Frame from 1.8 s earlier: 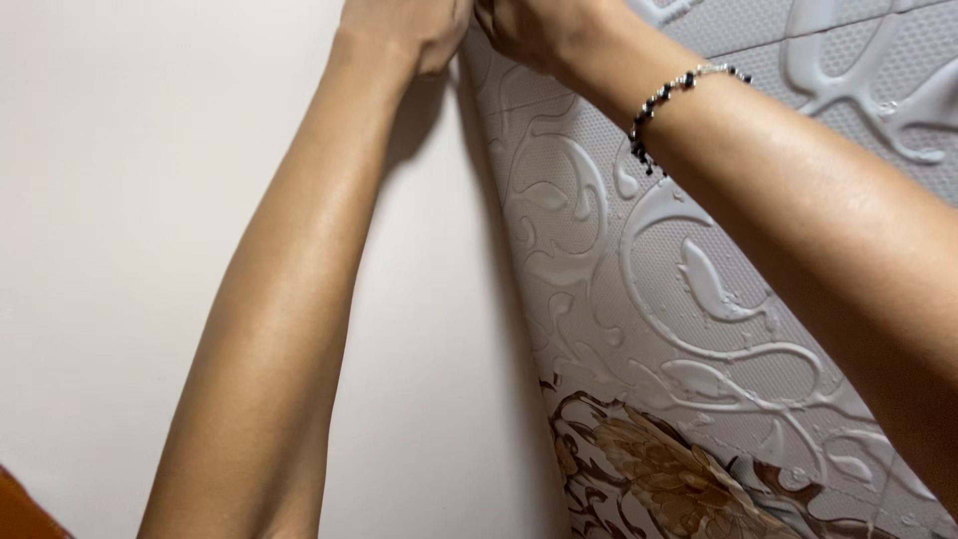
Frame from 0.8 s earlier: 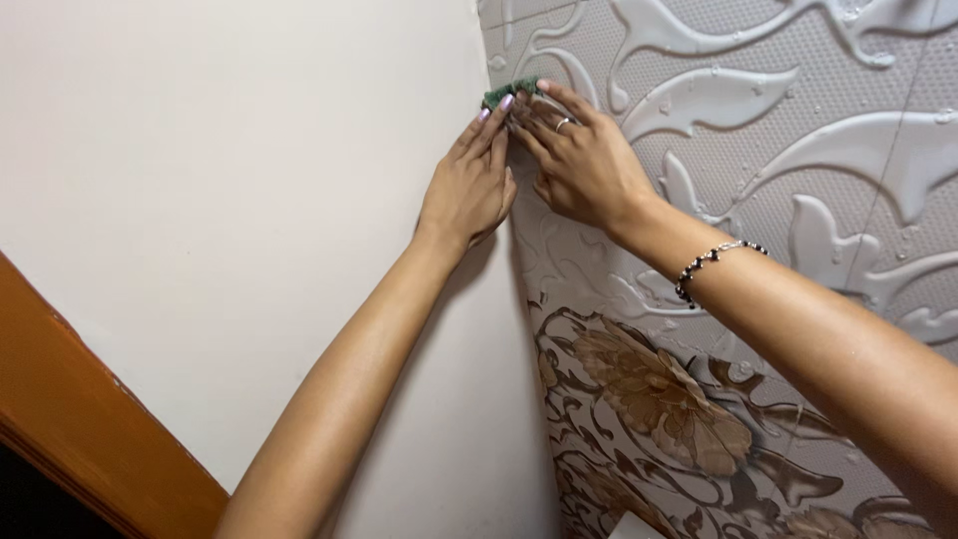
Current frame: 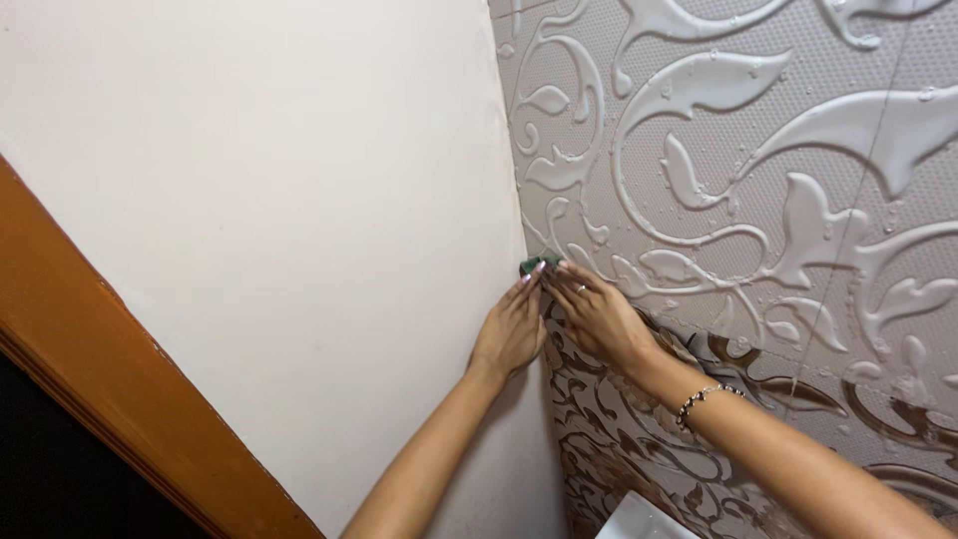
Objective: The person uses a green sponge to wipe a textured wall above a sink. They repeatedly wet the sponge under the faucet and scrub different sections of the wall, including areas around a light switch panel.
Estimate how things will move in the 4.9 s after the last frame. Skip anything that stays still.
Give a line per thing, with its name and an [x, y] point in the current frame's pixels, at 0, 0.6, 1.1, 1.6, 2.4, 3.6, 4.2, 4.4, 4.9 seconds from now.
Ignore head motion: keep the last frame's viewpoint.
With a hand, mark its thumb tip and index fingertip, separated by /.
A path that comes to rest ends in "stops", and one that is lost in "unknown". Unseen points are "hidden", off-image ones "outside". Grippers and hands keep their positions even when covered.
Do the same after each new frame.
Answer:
green scouring sponge: [539, 271] [579, 356] [639, 421] [684, 474] outside [815, 381] [570, 292] [526, 272] [584, 298]
left hand: [547, 320]/[532, 277] [591, 411]/[571, 369] [654, 481]/[634, 431] [717, 536]/[692, 496] outside [818, 457]/[801, 389] [579, 345]/[572, 304] [535, 319]/[532, 282] [597, 358]/[587, 309]
right hand: [565, 322]/[547, 275] [614, 416]/[584, 369] [671, 459]/[649, 426] [738, 507]/[709, 483] outside [822, 450]/[826, 392] [592, 351]/[578, 304] [546, 324]/[536, 278] [607, 358]/[595, 307]

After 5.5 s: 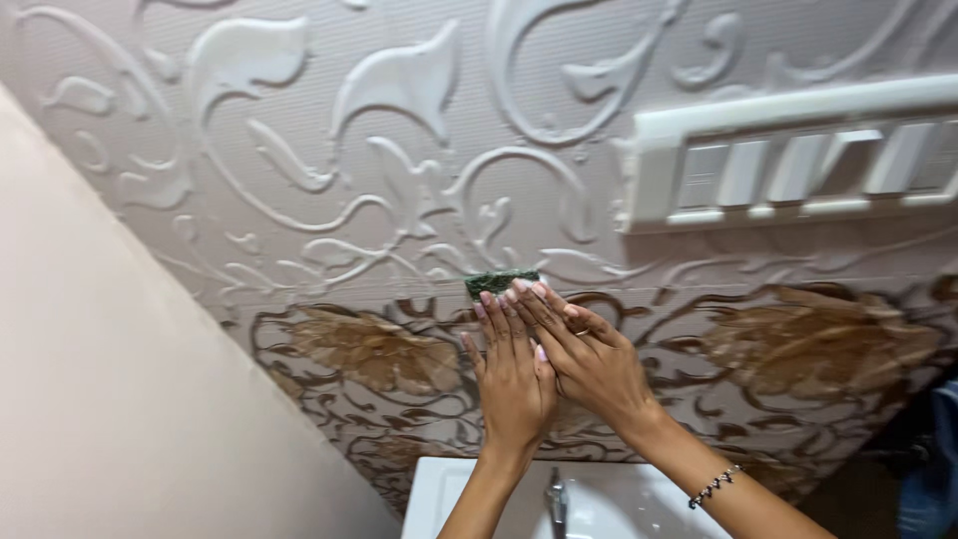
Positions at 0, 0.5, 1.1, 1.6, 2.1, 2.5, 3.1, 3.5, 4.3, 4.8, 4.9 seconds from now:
green scouring sponge: [501, 290] [696, 278] outside outside [656, 288] [482, 301] [417, 198] outside [450, 278] [398, 141] [367, 87]
left hand: [540, 350]/[506, 298] [724, 349]/[690, 288] outside outside [676, 370]/[652, 303] [509, 377]/[478, 314] [450, 291]/[412, 218] [363, 94]/outside [470, 359]/[439, 291] [450, 261]/[384, 165] [431, 216]/[355, 110]
right hand: [542, 341]/[520, 291] [727, 334]/[714, 277] outside outside [671, 362]/[663, 296] [510, 367]/[498, 307] [452, 262]/[435, 200] [327, 78]/outside [460, 342]/[456, 285] [423, 233]/[423, 158] [387, 204]/[398, 102]

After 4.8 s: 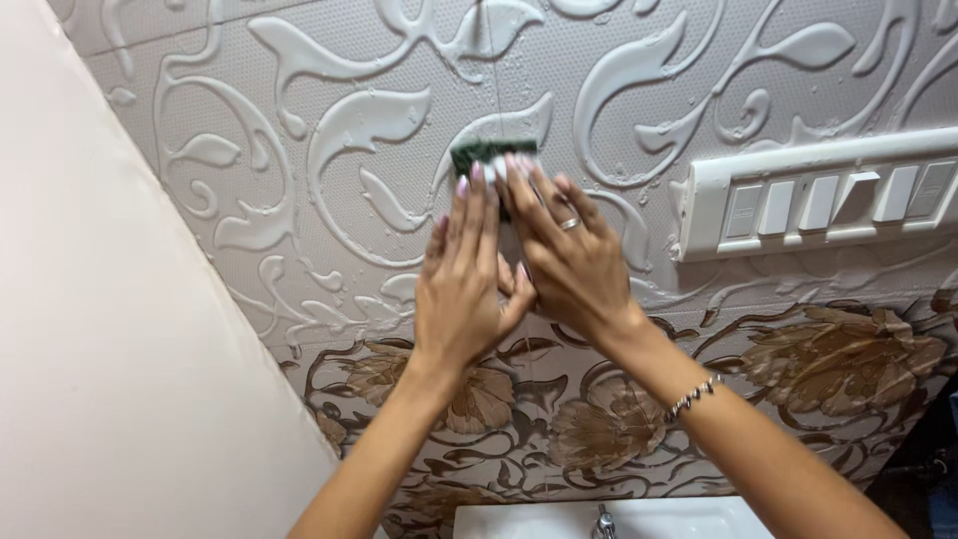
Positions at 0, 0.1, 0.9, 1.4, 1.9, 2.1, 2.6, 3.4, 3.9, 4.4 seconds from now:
green scouring sponge: [495, 169] [483, 124] [480, 71] [497, 175] [518, 281] [522, 304] [503, 192] outside outside outside
left hand: [534, 269]/[485, 187] [526, 227]/[472, 142] [509, 190]/[468, 98] [517, 276]/[488, 195] [543, 362]/[511, 293] [549, 384]/[515, 316] [534, 289]/[491, 207] [509, 99]/outside [630, 94]/outside [836, 49]/outside
right hand: [506, 247]/[513, 183] [484, 219]/[505, 136] [470, 188]/[496, 85] [511, 258]/[511, 187] [525, 345]/[535, 287] [534, 364]/[539, 308] [509, 271]/[525, 208] [478, 92]/outside [616, 74]/outside [793, 24]/outside

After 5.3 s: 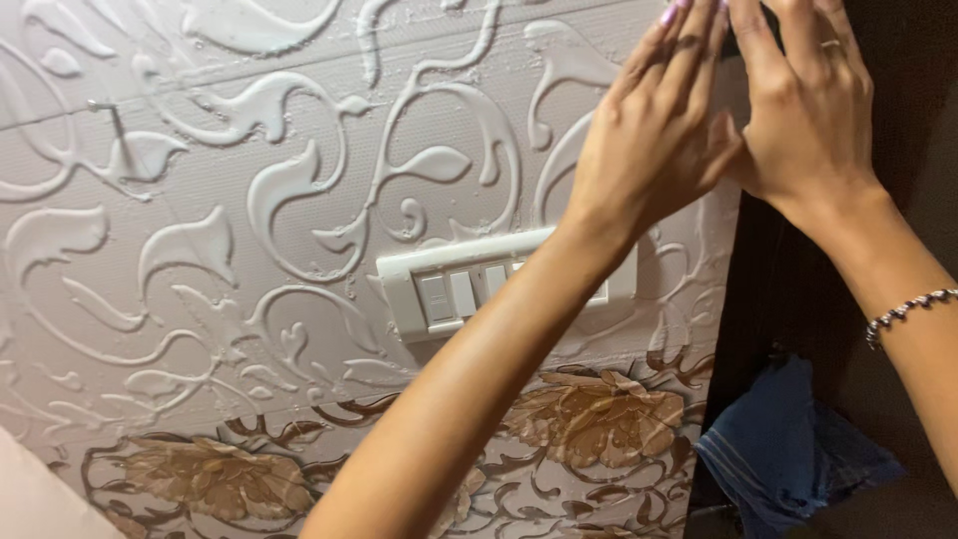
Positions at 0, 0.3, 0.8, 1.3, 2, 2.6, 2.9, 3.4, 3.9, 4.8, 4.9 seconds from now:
green scouring sponge: [729, 33] [652, 37] [313, 58] [84, 117] outside outside outside outside outside outside outside
left hand: [725, 113]/[705, 3] [682, 118]/[638, 26] [373, 169]/[298, 70] [151, 235]/[82, 149] [30, 220]/outside outside outside outside outside outside outside
right hand: [694, 105]/[745, 4] [671, 115]/[674, 28] [328, 193]/[325, 55] [130, 251]/[115, 121] [25, 223]/outside outside outside outside outside outside outside

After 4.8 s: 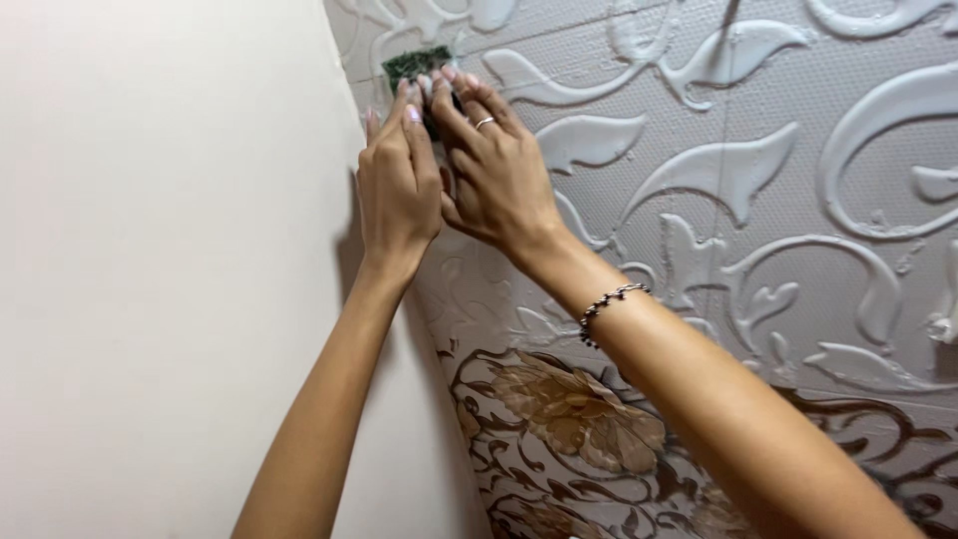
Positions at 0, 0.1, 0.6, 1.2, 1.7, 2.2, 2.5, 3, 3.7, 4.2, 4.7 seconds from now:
green scouring sponge: [421, 81] [397, 84] [374, 102] [434, 252] [483, 316] [468, 215] [436, 102] [480, 108] [543, 293] [560, 268] [550, 107]
left hand: [416, 116]/[422, 89] [400, 112]/[403, 81] [416, 143]/[377, 94] [475, 291]/[439, 247] [512, 369]/[490, 314] [504, 274]/[471, 211] [478, 175]/[440, 100] [526, 193]/[488, 111] [569, 368]/[547, 299] [589, 348]/[559, 271] [599, 202]/[543, 104]
right hand: [446, 157]/[438, 84] [417, 171]/[413, 96] [397, 202]/[392, 116] [466, 320]/[450, 267] [503, 381]/[503, 324] [499, 277]/[492, 218] [462, 180]/[467, 108] [519, 192]/[511, 115] [563, 366]/[581, 331] [578, 344]/[599, 280] [578, 193]/[582, 111]

